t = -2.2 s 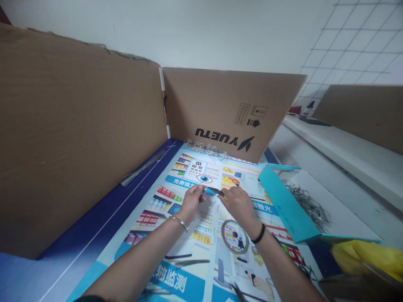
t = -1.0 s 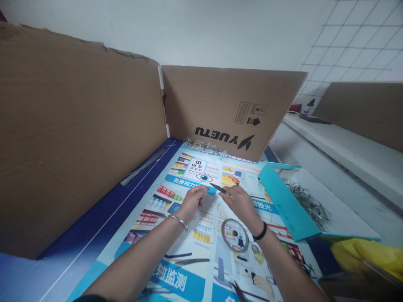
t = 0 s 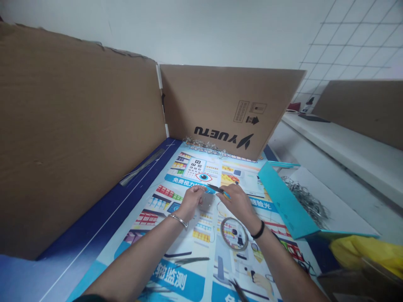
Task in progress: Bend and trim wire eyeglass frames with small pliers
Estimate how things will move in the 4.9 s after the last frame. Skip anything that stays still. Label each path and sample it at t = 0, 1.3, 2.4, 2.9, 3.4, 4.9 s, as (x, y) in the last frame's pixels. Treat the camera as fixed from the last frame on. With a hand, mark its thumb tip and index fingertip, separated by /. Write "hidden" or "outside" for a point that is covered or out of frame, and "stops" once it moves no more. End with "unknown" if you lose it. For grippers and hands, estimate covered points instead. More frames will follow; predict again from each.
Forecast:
right hand: (219, 194)/(220, 189) (222, 194)/(222, 187) (225, 196)/(225, 188) (229, 195)/(229, 191) (227, 198)/(225, 193) (226, 196)/(227, 191)

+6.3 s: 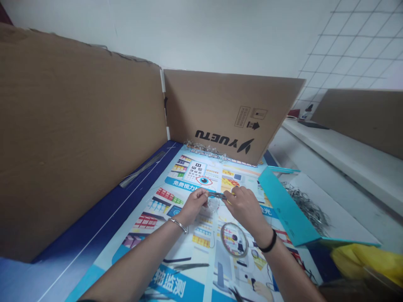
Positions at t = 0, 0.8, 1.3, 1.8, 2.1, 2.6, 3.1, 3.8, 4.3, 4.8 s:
thin wire eyeglass frame: (212, 202) (213, 202) (212, 202) (211, 201) (211, 201) (212, 202) (202, 195) (213, 207) (214, 208) (213, 205)
left hand: (209, 193)/(208, 198) (211, 194)/(210, 197) (209, 195)/(208, 199) (208, 195)/(207, 198) (208, 196)/(207, 198) (208, 196)/(208, 199) (201, 189)/(198, 193) (210, 196)/(209, 198) (212, 199)/(211, 200) (209, 195)/(209, 196)

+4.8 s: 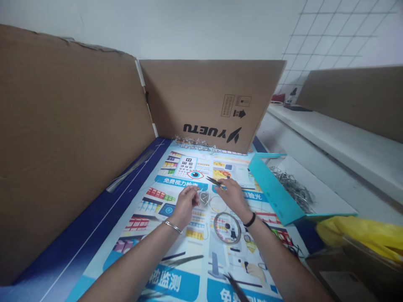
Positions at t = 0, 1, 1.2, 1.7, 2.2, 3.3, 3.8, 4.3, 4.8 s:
small pliers with yellow-black handles: (219, 184) (233, 185) stops
right hand: (216, 187)/(218, 182) (214, 191)/(213, 189) (210, 194)/(207, 193) (212, 194)/(211, 196) (208, 202)/(204, 198) (213, 198)/(204, 188) (211, 191)/(206, 193) (213, 192)/(211, 189) (217, 190)/(215, 186)

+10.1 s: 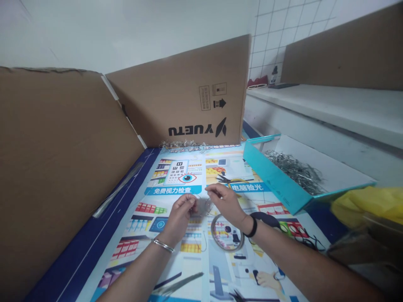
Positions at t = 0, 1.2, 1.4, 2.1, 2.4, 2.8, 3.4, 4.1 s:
thin wire eyeglass frame: (203, 203) (200, 199) (195, 197) (189, 179) (191, 179) (190, 181) (191, 184) (192, 185)
left hand: (195, 199)/(195, 202) (191, 198)/(193, 199) (185, 194)/(187, 196) (181, 179)/(182, 183) (182, 179)/(184, 183) (183, 185)/(184, 188) (185, 186)/(186, 190) (186, 185)/(186, 191)
right hand: (211, 192)/(206, 191) (206, 191)/(203, 188) (202, 186)/(200, 183) (195, 185)/(194, 170) (198, 183)/(196, 170) (198, 186)/(197, 173) (199, 188)/(196, 176) (199, 190)/(195, 178)

